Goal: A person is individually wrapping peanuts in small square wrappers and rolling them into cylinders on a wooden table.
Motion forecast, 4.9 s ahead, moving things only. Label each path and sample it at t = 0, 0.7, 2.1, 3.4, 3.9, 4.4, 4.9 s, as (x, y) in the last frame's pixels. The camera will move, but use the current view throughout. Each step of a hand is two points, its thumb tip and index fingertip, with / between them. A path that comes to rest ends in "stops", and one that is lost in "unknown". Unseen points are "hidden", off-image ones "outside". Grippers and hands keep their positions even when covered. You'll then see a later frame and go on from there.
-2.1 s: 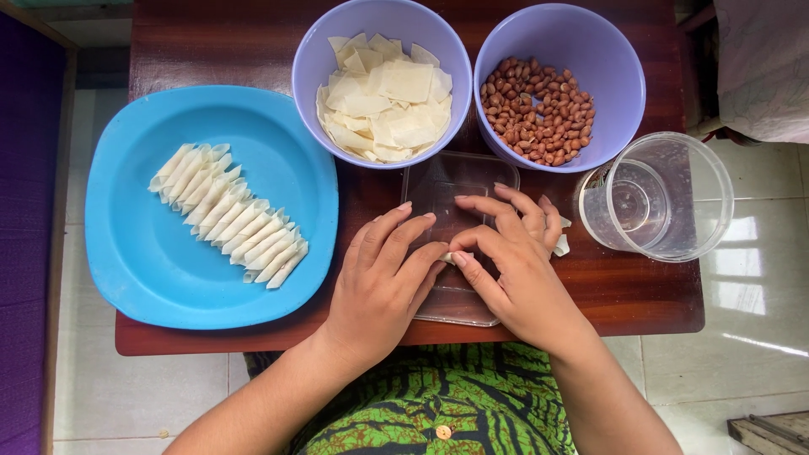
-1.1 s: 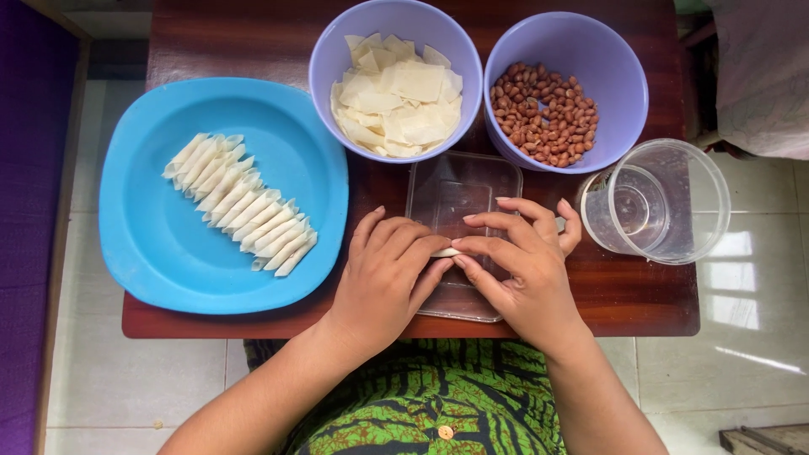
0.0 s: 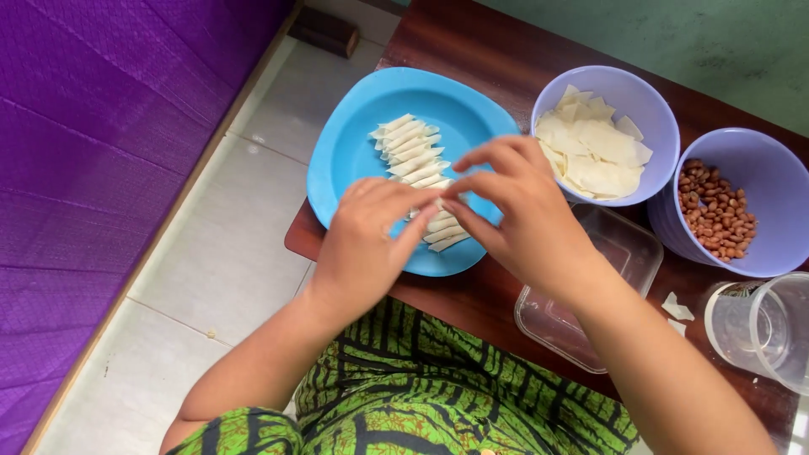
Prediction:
rolled white wrapper cylinder: (440, 201) (409, 154) hidden hidden hidden hidden hidden
small square white wrapper: hidden hidden hidden (598, 147) (605, 136) (611, 209) (588, 311)
left hand: (438, 211)/(443, 192) (400, 159)/(402, 155) (418, 155)/(417, 141) (595, 130)/(588, 143) (603, 126)/(596, 132) (639, 203)/(647, 209) (608, 312)/(624, 299)
right hand: (442, 206)/(448, 196) (420, 154)/(418, 152) (489, 170)/(483, 152) (629, 150)/(620, 149) (654, 143)/(633, 138) (639, 227)/(639, 222) (614, 321)/(625, 298)

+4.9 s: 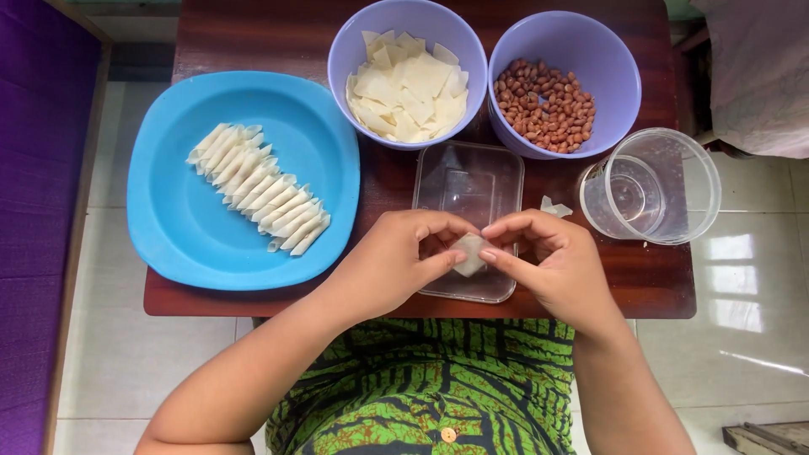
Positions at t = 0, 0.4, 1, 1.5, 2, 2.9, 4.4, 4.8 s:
small square white wrapper: (469, 254) (469, 237) stops
left hand: (465, 255)/(479, 235) (454, 234)/(462, 211) (445, 263)/(441, 225) (444, 264)/(453, 237) (458, 258)/(463, 245) (511, 97)/(530, 114) (518, 89)/(525, 105) (523, 92)/(530, 108)
right hand: (482, 259)/(484, 232) (475, 237)/(479, 218) (476, 257)/(474, 240) (468, 257)/(471, 241) (469, 257)/(473, 255) (580, 113)/(562, 114) (572, 115)/(574, 127) (558, 117)/(565, 130)

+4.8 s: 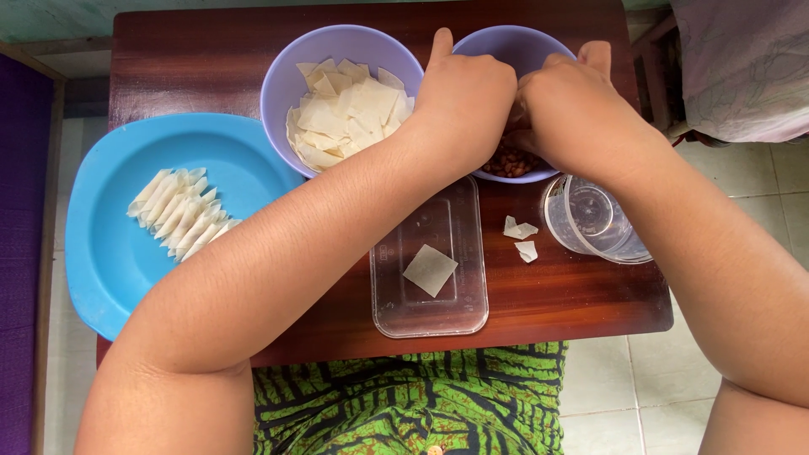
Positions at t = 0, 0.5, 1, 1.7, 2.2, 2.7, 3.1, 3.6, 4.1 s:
reddish-brown peanut: hidden hidden (447, 276) (429, 283) (425, 286) hidden hidden hidden hidden
left hand: (476, 109)/(484, 125) (476, 111)/(486, 124) (445, 299)/(434, 295) (415, 287)/(416, 274) (423, 296)/(420, 289) (419, 294)/(417, 284) (419, 299)/(416, 283) (418, 289)/(414, 291) (417, 292)/(414, 295)
right hand: (514, 132)/(522, 145) (511, 137)/(526, 145) (446, 290)/(448, 270) (435, 288)/(431, 281) (432, 291)/(428, 281) (433, 302)/(423, 288) stops

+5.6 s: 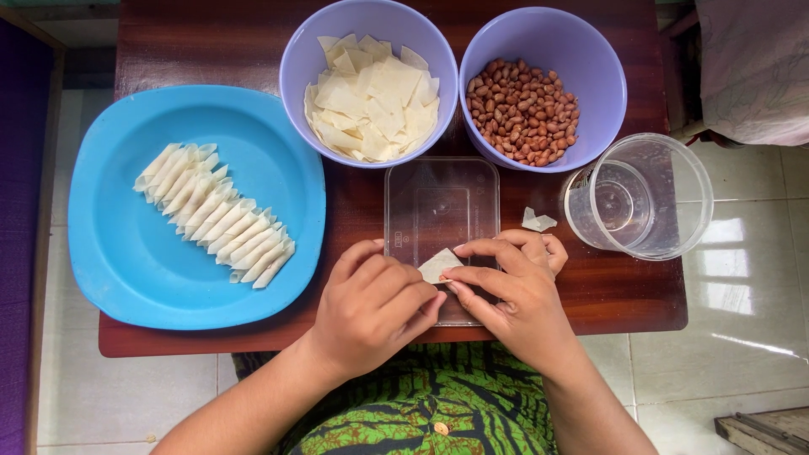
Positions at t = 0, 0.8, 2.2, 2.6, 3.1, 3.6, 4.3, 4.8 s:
left hand: (441, 288)/(427, 295) (440, 280)/(435, 277) (439, 275)/(432, 273) (437, 275)/(431, 273) stops

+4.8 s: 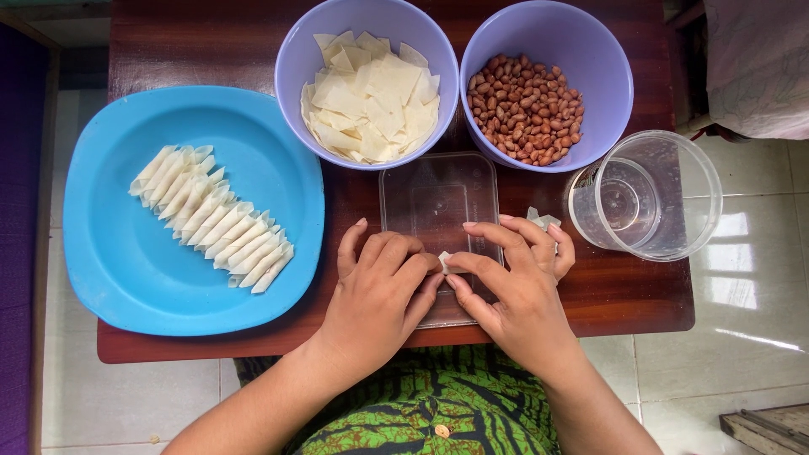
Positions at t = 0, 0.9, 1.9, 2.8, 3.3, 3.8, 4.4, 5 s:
right hand: (454, 276)/(450, 267) (454, 276)/(450, 273) (455, 276)/(450, 273) (511, 291)/(525, 271) (585, 233)/(623, 237) (604, 231)/(636, 254) (470, 284)/(455, 270) (461, 284)/(454, 270)

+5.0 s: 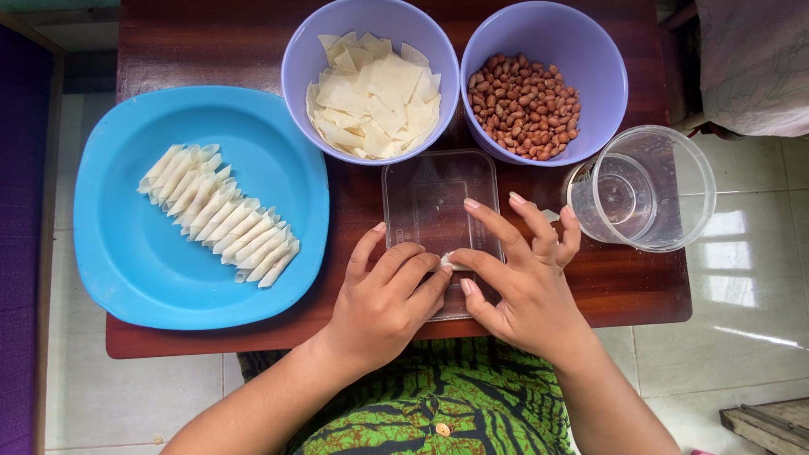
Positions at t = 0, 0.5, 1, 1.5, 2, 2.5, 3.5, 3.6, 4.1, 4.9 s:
left hand: (443, 278)/(444, 269) (444, 276)/(446, 268) (441, 276)/(443, 267) (439, 265)/(440, 259) (435, 259)/(432, 255) (429, 255)/(427, 249) (434, 258)/(433, 248) (435, 258)/(433, 249) (431, 258)/(432, 248) (440, 265)/(435, 256)
right hand: (463, 277)/(456, 264) (483, 303)/(460, 255) (466, 282)/(452, 254) (451, 264)/(457, 265) (449, 259)/(452, 261) (450, 256)/(451, 257) (448, 256)/(450, 247) (450, 258)/(449, 256) (448, 258)/(448, 245) (450, 271)/(452, 254)

